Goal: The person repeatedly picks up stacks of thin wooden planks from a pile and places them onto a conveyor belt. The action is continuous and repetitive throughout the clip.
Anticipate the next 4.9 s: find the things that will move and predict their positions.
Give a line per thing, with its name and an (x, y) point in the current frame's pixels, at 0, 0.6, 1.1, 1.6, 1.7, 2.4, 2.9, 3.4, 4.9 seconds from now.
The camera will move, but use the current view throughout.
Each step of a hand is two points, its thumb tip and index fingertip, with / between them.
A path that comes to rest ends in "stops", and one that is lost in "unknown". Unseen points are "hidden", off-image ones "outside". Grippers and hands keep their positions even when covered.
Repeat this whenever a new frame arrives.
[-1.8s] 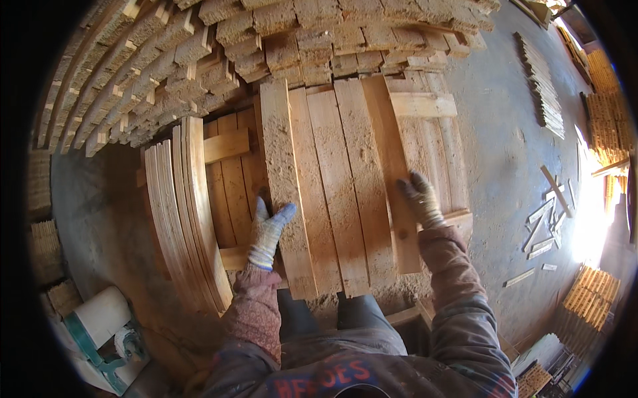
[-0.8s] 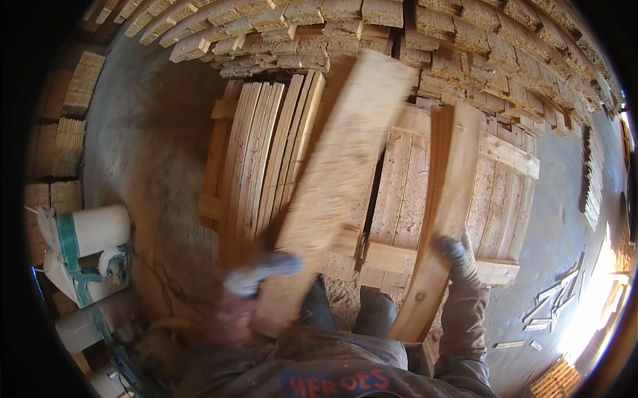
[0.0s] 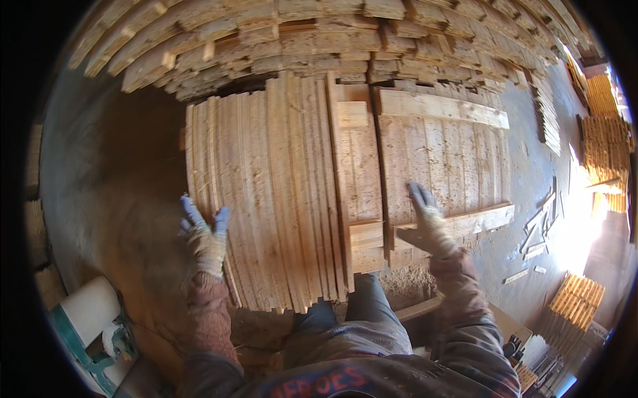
bundle of wooden planks: (269, 194) (276, 174) (265, 188) (285, 192) (285, 189) (406, 318) outside outside outside
few wooden slats: (446, 107) (428, 117) (405, 169) hidden hidden hidden hidden hidden hidden
left hand: (228, 212)/(186, 198) (369, 211)/(363, 182) (339, 214)/(319, 172) (214, 222)/(209, 211) (222, 220)/(221, 212) (288, 293)/(312, 253) outside outside outside
right hand: (395, 234)/(404, 190) (443, 121)/(433, 85) (419, 164)/(417, 117) (360, 198)/(373, 178) (361, 202)/(377, 180) outside/(454, 390) outside outside outside

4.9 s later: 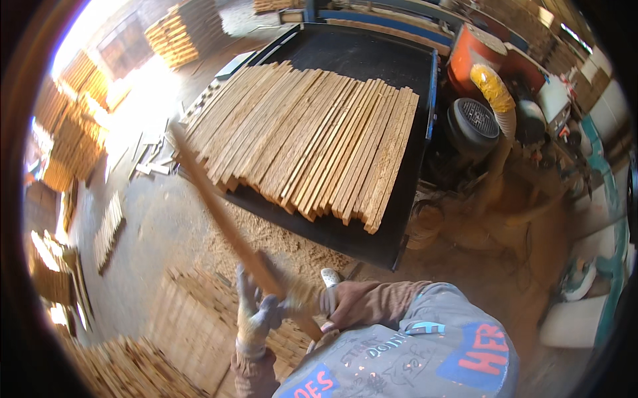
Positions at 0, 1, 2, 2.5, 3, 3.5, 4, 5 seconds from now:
bundle of wooden planks: hidden hidden hidden outside (228, 392) (210, 350) (208, 351) outside
small stack of planks: hidden hidden hidden (146, 314) (153, 299) (149, 313) (154, 329) hidden
left hand: (268, 301)/(237, 271) (200, 102)/(200, 107) (250, 340)/(258, 342) outside (234, 389)/outside (203, 348)/(208, 347) (201, 350)/(207, 351) outside
right hand: (277, 320)/(256, 273) (364, 157)/(381, 146) (164, 218)/(154, 215) (180, 305)/(173, 305) (151, 293)/(151, 286) (152, 307)/(160, 303) (159, 314)/(160, 313) (190, 344)/(183, 336)

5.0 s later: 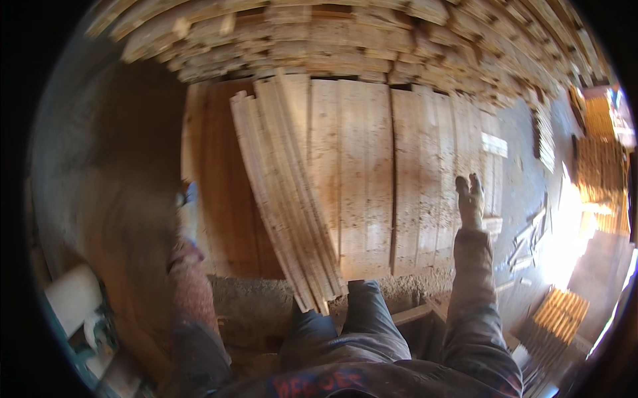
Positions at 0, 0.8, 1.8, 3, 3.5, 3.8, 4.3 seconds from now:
bundle of wooden planks: (286, 189) (286, 189) (313, 197) (313, 194) (310, 198) (307, 193) (302, 200)
small stack of planks: (469, 174) (473, 192) hidden hidden hidden hidden hidden
few wooden planks: (191, 174) (209, 199) (257, 201) (251, 209) hidden hidden hidden
few wooden slats: hidden hidden (476, 235) (476, 235) (476, 235) (485, 199) (459, 161)
left hand: (179, 190)/(185, 183) (210, 205)/(218, 210) (277, 228)/(227, 212) (277, 232)/(226, 229) (269, 231)/(219, 228) (262, 226)/(217, 230) (258, 230)/(225, 233)
right hand: (456, 179)/(467, 174) (484, 201)/(474, 202) (335, 223)/(374, 183) (364, 204)/(397, 173) (423, 240)/(430, 197) (466, 209)/(471, 179) (460, 183)/(465, 148)

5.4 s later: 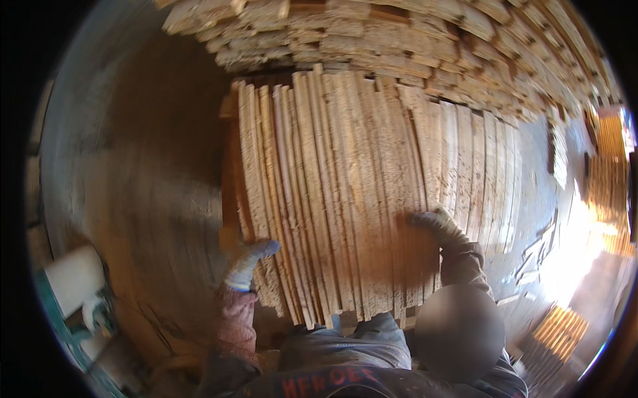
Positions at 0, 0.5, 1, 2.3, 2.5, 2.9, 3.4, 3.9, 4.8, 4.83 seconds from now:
bundle of wooden planks: (334, 199) (372, 194) (419, 392) (455, 381) stops
bundle of wooden planks: hidden hidden hidden hidden hidden (328, 156) (308, 155) (377, 161) (429, 169) (429, 169)
small stack of planks: hidden hidden hidden hidden (237, 142) (230, 155) (245, 156) (324, 156) hidden hidden
few wooden slats: hidden hidden hidden hidden hidden (193, 199) (193, 199) (193, 199) (257, 210) (253, 209)
left hand: (269, 240)/(266, 236) (249, 182)/(253, 165) (442, 390)/(474, 359) (291, 199)/(290, 175) (235, 158)/(216, 140) (230, 158)/(234, 156) (243, 170)/(248, 168) (310, 175)/(316, 174) (254, 227)/(266, 202) (250, 227)/(263, 201)
right hand: (409, 218)/(407, 212) (417, 274)/(440, 239) outside outside (428, 264)/(443, 255) (336, 153)/(339, 149) (300, 152)/(305, 149) (372, 172)/(397, 157) (311, 138)/(309, 98) (301, 131)/(296, 93)

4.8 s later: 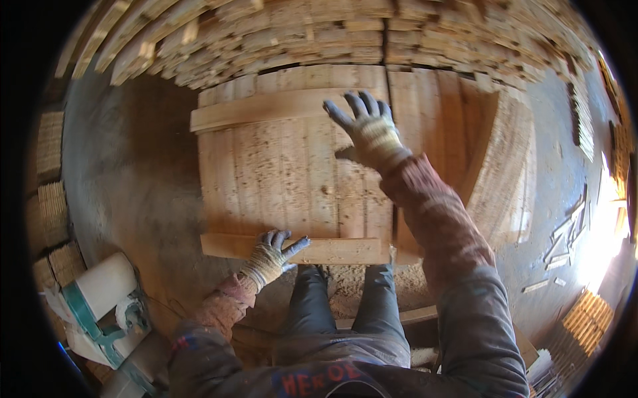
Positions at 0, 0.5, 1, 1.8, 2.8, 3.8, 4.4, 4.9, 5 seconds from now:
bundle of wooden planks: (498, 174) (498, 174) (498, 174) (498, 174) (498, 174) (498, 174) (498, 174) (494, 192) (487, 188)
few wooden slats: (291, 249) (226, 206) (477, 222) hidden hidden hidden hidden hidden hidden
single wooden slat: (279, 107) (259, 184) hidden hidden hidden hidden hidden hidden hidden
small stack of planks: hidden hidden hidden (222, 180) (218, 179) (256, 174) (440, 183) hidden hidden
small stack of planks: hidden hidden hidden (380, 173) (350, 183) (292, 175) (545, 257) hidden hidden
left hand: (289, 264)/(302, 237) (218, 184)/(231, 182) (384, 203)/(384, 184) (320, 199)/(307, 180) (228, 185)/(228, 181) (258, 193)/(266, 189) (416, 222)/(384, 171) (447, 183)/(415, 158) (440, 183)/(421, 169)
right hand: (341, 151)/(330, 102) (269, 217)/(281, 189) (441, 274)/(456, 244) (383, 210)/(413, 186) (352, 195)/(360, 183) (285, 188)/(312, 158) (540, 270)/(555, 252) (526, 234)/(537, 216) (517, 235)/(529, 221)

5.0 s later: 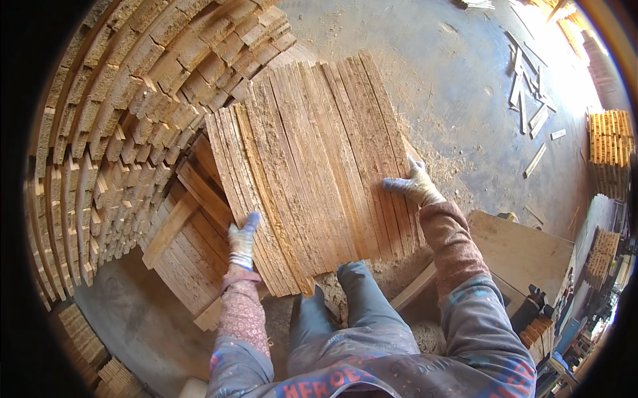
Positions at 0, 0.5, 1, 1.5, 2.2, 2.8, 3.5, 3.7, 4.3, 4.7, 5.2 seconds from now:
bundle of wooden planks: (314, 171) (321, 174) (322, 180) (345, 209) (391, 332) (397, 387) (462, 353) stops
pair of wooden planks: hidden hidden hidden hidden hidden hidden (362, 380) outside outside outside (391, 381)
left hand: (257, 213)/(248, 210) (265, 220)/(259, 212) (258, 226)/(257, 217) (242, 244)/(249, 227) (257, 170)/(279, 151) (433, 331)/(465, 305) (525, 129)/(531, 127) (538, 131)/(534, 124) (512, 130)/(508, 127) (368, 48)/(363, 45) (237, 171)/(237, 170)
right hand: (383, 183)/(403, 149) (384, 183)/(405, 150) (396, 180)/(410, 153) (398, 224)/(407, 183) (357, 354)/(411, 334) (338, 372)/(342, 366) (344, 373)/(345, 370) outside (213, 377)/(223, 389) (292, 387)/(306, 395) outside/(361, 364)

